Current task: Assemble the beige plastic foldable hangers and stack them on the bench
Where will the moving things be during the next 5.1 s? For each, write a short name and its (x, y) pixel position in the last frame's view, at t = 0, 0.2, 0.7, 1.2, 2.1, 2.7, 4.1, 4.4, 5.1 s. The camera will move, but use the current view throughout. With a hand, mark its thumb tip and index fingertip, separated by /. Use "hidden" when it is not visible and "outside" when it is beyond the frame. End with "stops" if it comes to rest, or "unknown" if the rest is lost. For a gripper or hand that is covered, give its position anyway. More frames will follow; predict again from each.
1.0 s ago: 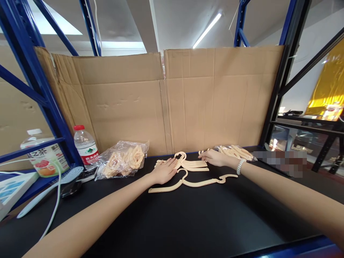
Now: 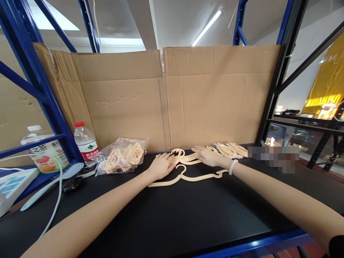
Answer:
beige plastic hanger with end clip: (182, 176) (182, 176) (181, 173) (180, 171) stops
beige plastic hanger: (179, 161) (181, 162) (181, 162) (181, 162) (181, 162) (182, 161) (168, 162) (168, 167) (170, 168)
beige hanger end clip: hidden hidden hidden hidden hidden (205, 154) (207, 141) (209, 149) (205, 157)
left hand: (175, 164)/(176, 157) (171, 166)/(172, 163) (159, 181)/(156, 184) (159, 176)/(156, 178) (163, 167)/(164, 167) (164, 166)/(167, 165) (163, 174)/(164, 177) (162, 175)/(164, 177) (161, 176)/(164, 174)
right hand: (196, 157)/(191, 153) (208, 162)/(204, 162) (216, 175)/(217, 171) (214, 172)/(215, 168) (210, 153)/(207, 155) (206, 155)/(204, 157) (210, 151)/(213, 151) (207, 158)/(209, 160) (203, 163)/(205, 166)

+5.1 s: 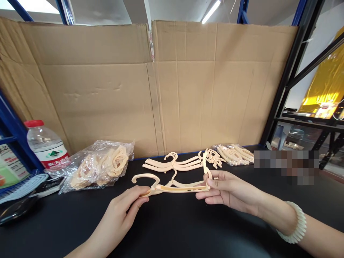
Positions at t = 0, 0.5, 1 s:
beige plastic hanger: (158, 188) (161, 189) (162, 176)
beige hanger end clip: (206, 169) (214, 167) (218, 157)
left hand: (145, 197)/(151, 193) (147, 198)/(153, 196) (152, 199)/(156, 202)
right hand: (205, 179)/(207, 183) (205, 180)/(210, 182) (211, 170)/(211, 169)

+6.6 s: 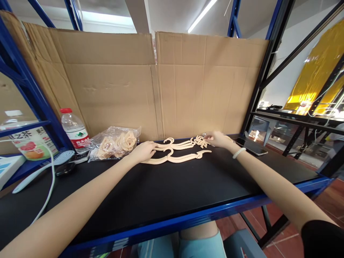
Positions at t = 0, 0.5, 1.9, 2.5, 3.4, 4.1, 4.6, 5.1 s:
beige plastic hanger: (170, 148) (170, 147) (164, 139) (158, 149) (156, 159) (157, 161) (157, 161) (159, 155)
beige hanger end clip: hidden (199, 141) (201, 129) (190, 135) (198, 150) (192, 151) (194, 150) (199, 148)
left hand: (153, 150)/(157, 148) (156, 149)/(157, 150) (154, 149)/(152, 149) (150, 165)/(152, 163) (149, 170)/(148, 168) (150, 170)/(150, 170) (149, 170)/(150, 170) (149, 169)/(154, 167)
right hand: (207, 139)/(206, 139) (201, 142)/(197, 142) (202, 124)/(202, 126) (192, 142)/(195, 140) (192, 156)/(194, 155) (189, 160)/(191, 161) (188, 160)/(193, 159) (189, 157)/(194, 156)

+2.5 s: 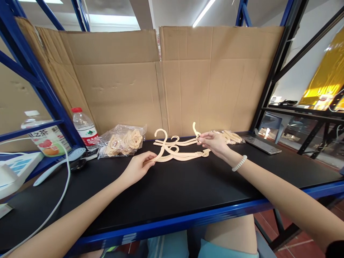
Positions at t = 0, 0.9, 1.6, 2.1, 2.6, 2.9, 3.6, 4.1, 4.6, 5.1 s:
beige plastic hanger: (164, 145) (162, 156) (163, 158) (163, 158) (165, 152) (165, 149) (174, 153) stops
beige hanger end clip: (196, 132) (205, 148) (198, 148) (201, 147) (206, 145) (206, 142) (210, 152) (208, 151) (207, 150) (212, 149)
left hand: (156, 162)/(158, 160) (155, 166)/(154, 165) (156, 167)/(156, 166) (155, 167)/(156, 166) (155, 166)/(160, 164) (157, 164)/(162, 165) (159, 162)/(165, 161) (159, 165)/(162, 167) (158, 163)/(163, 164) (157, 161)/(163, 156)
right hand: (198, 138)/(202, 137) (198, 153)/(200, 152) (196, 157)/(197, 158) (194, 157)/(199, 157) (195, 154)/(201, 153) (197, 150)/(199, 150) (215, 153)/(215, 152) (214, 155)/(215, 155) (213, 146)/(208, 147) (195, 159)/(189, 153)

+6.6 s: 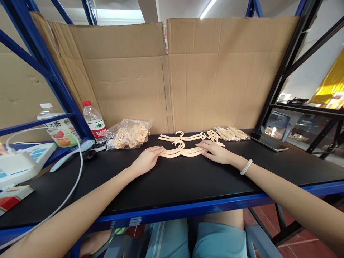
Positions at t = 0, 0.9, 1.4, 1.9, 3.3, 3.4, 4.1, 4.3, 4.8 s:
beige plastic hanger: (180, 139) (180, 139) (180, 139) (180, 139) (180, 138) (180, 138) (180, 131) (179, 129) (172, 138)
beige hanger end clip: hidden hidden hidden hidden (203, 134) (202, 134) (205, 121) (209, 123) (212, 135)
left hand: (159, 154)/(166, 150) (155, 151)/(159, 150) (156, 152)/(159, 151) (155, 152)/(159, 152) (166, 141)/(169, 139) (167, 141)/(169, 140) (167, 134)/(169, 135) (167, 135)/(168, 136) (163, 151)/(163, 149)
right hand: (203, 152)/(195, 146) (221, 137)/(219, 136) (221, 137)/(219, 135) (221, 137)/(219, 136) (207, 136)/(202, 138) (205, 137)/(202, 139) (207, 120)/(205, 120) (211, 120)/(209, 120) (212, 134)/(211, 135)

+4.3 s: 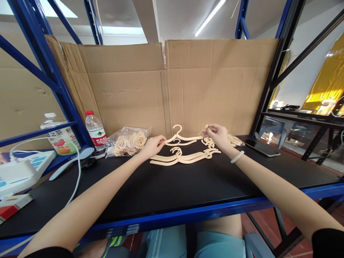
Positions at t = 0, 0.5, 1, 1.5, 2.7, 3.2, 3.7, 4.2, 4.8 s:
beige plastic hanger: (177, 136) (170, 146) (173, 147) (172, 150) (173, 153) (173, 150) (174, 148) (172, 146) (177, 155)
beige hanger end clip: (205, 130) (207, 142) (207, 142) (209, 145) (205, 150) (208, 148) (211, 146) (213, 141) (213, 152)
left hand: (165, 143)/(166, 143) (161, 158)/(162, 156) (162, 159)/(165, 158) (162, 161)/(164, 160) (162, 161)/(165, 160) (161, 162)/(166, 161) (165, 161)/(168, 160) (166, 160)/(168, 156) (164, 164)/(167, 165)
right hand: (207, 128)/(205, 128) (208, 141)/(207, 143) (203, 152)/(207, 150) (203, 154)/(204, 152) (201, 157)/(204, 157) (201, 159)/(204, 157) (202, 154)/(207, 152) (206, 144)/(208, 143) (218, 153)/(218, 151)

